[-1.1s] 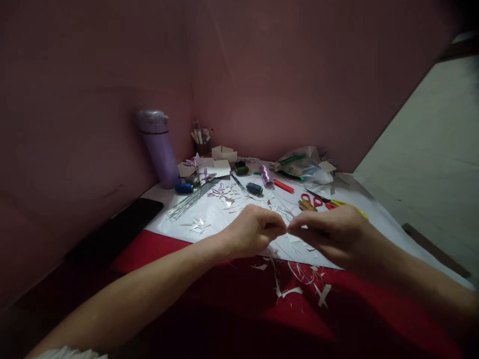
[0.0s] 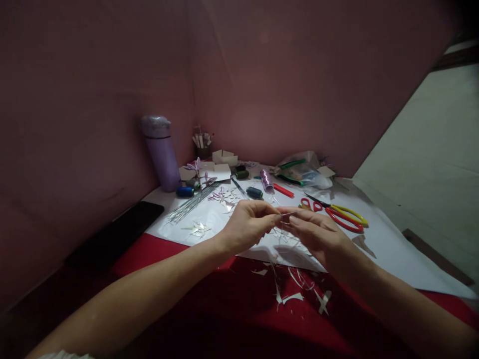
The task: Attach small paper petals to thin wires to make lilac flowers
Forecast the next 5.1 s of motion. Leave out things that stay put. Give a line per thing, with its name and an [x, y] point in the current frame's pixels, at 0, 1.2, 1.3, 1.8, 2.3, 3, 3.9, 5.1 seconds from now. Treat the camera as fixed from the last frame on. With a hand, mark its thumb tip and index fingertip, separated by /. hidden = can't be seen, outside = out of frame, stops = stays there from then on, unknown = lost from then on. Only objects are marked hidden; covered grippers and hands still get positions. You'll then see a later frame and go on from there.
thin wire with thread-wrapped paper petal: [284, 214] [285, 220] [285, 220] [283, 226] [283, 230] [283, 230] [280, 233] [279, 232]
left hand: [286, 217]/[285, 222] [289, 219]/[282, 228] [288, 222]/[283, 226] [285, 231]/[279, 230] [280, 235]/[280, 239] [283, 233]/[280, 239] [275, 244]/[275, 240] [275, 240]/[278, 232]
right hand: [288, 219]/[277, 213] [289, 217]/[289, 219] [290, 218]/[290, 219] [287, 222]/[287, 224] [285, 226]/[285, 232] stops

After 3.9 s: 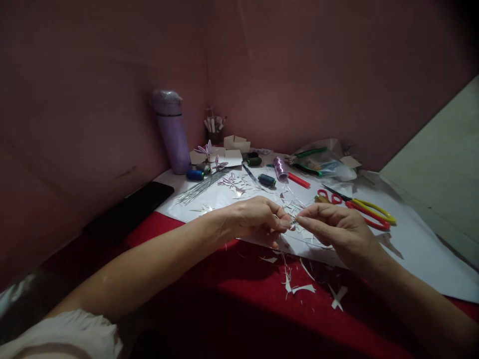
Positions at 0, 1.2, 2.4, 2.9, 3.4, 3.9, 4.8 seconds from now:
thin wire with thread-wrapped paper petal: [294, 220] [293, 220] [295, 216] [300, 212] [291, 197] [298, 193] [280, 197]
left hand: [287, 232]/[288, 227] [288, 228]/[292, 219] [297, 221]/[295, 224] [301, 215]/[298, 219] [289, 201]/[289, 205] [301, 188]/[290, 196] [277, 200]/[278, 203]
right hand: [297, 218]/[297, 224] [297, 215]/[299, 222] [299, 212]/[299, 219] [304, 208]/[301, 212] [288, 217]/[299, 228] [304, 192]/[307, 211] [285, 213]/[279, 217]

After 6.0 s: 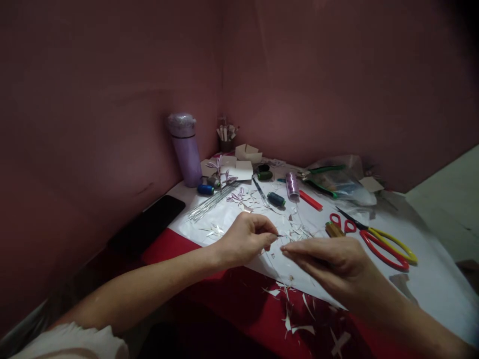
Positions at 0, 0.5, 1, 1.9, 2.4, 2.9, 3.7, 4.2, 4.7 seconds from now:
thin wire with thread-wrapped paper petal: [281, 235] [275, 231] [276, 232] [281, 248] [273, 242] [270, 234] [277, 248] [268, 239] [268, 235]
left hand: [280, 239]/[280, 241] [276, 234]/[273, 236] [277, 235]/[273, 237] [278, 248]/[277, 251] [270, 243]/[271, 247] [269, 236]/[267, 239] [272, 248]/[272, 250] [264, 241]/[266, 245] [265, 238]/[264, 242]
right hand: [289, 256]/[279, 256] [280, 253]/[272, 259] [278, 252]/[275, 263] [284, 233]/[279, 237] [278, 250]/[271, 256] [275, 256]/[266, 262] [277, 236]/[274, 241] [275, 253]/[266, 257] [269, 257]/[264, 264]

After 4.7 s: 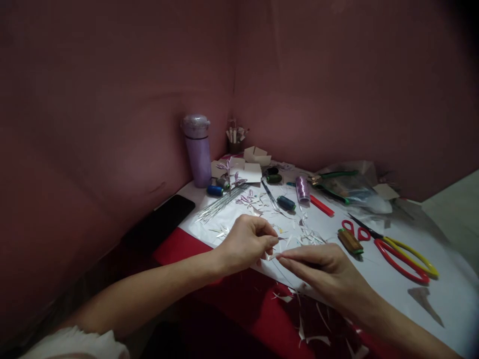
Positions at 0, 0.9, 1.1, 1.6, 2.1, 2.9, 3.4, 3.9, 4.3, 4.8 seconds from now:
thin wire with thread-wrapped paper petal: [282, 238] [288, 235] [288, 235] [288, 236] [286, 233] [293, 246] [287, 247] [286, 241] [290, 246] [291, 246]
left hand: [279, 242]/[278, 245] [293, 237]/[288, 242] [294, 238]/[288, 242] [291, 241]/[285, 240] [287, 237]/[282, 239] [293, 248]/[290, 250] [282, 248]/[287, 252] [284, 243]/[286, 247] [292, 247]/[288, 250] [290, 246]/[287, 249]
right hand: [284, 261]/[278, 267] [291, 231]/[290, 240] [291, 233]/[290, 240] [295, 234]/[292, 241] [292, 232]/[289, 239] [292, 234]/[298, 241] [291, 243]/[292, 251] [285, 261]/[278, 262] [289, 242]/[290, 251] [300, 233]/[296, 234]

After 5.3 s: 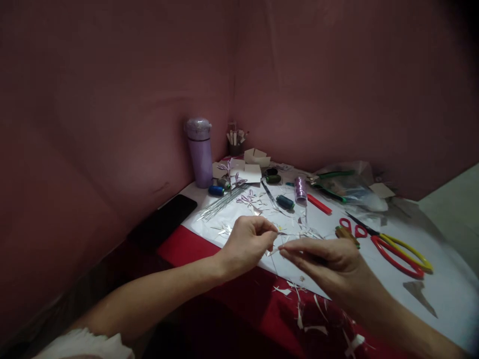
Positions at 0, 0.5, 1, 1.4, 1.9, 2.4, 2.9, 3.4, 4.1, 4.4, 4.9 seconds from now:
thin wire with thread-wrapped paper petal: [283, 233] [281, 233] [283, 235] [291, 245] [284, 236] [282, 232] [282, 230] [284, 236] [281, 233] [287, 247] [281, 237]
left hand: [282, 235]/[281, 238] [282, 235]/[279, 237] [285, 235]/[281, 239] [290, 243]/[288, 246] [282, 238]/[284, 242] [280, 233]/[279, 236] [283, 230]/[279, 235] [287, 236]/[281, 240] [283, 233]/[278, 237] [283, 245]/[283, 248] [278, 240]/[279, 242]
right hand: [284, 252]/[277, 254] [279, 255]/[274, 263] [281, 242]/[279, 250] [289, 230]/[289, 233] [290, 239]/[284, 241] [281, 256]/[275, 261] [279, 247]/[274, 254] [282, 237]/[281, 246] [278, 247]/[275, 256] [286, 241]/[284, 247] [278, 250]/[275, 257]

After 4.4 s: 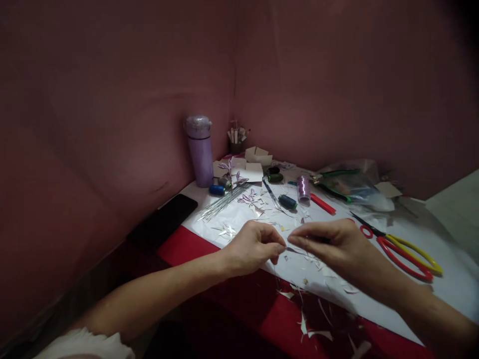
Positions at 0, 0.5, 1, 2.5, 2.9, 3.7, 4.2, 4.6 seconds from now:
thin wire with thread-wrapped paper petal: [290, 249] [284, 239] [291, 244] [286, 239] [287, 240] [287, 243] [285, 245] [290, 245]
left hand: [286, 248]/[286, 250] [281, 242]/[282, 244] [295, 245]/[289, 249] [290, 239]/[283, 245] [295, 243]/[285, 244] [288, 244]/[281, 247] [281, 249]/[280, 251] [286, 250]/[286, 254]
right hand: [289, 243]/[288, 250] [282, 253]/[278, 259] [284, 247]/[283, 258] [285, 243]/[284, 241] [289, 240]/[288, 241] [292, 242]/[289, 244] [292, 244]/[291, 245] [296, 243]/[294, 244]

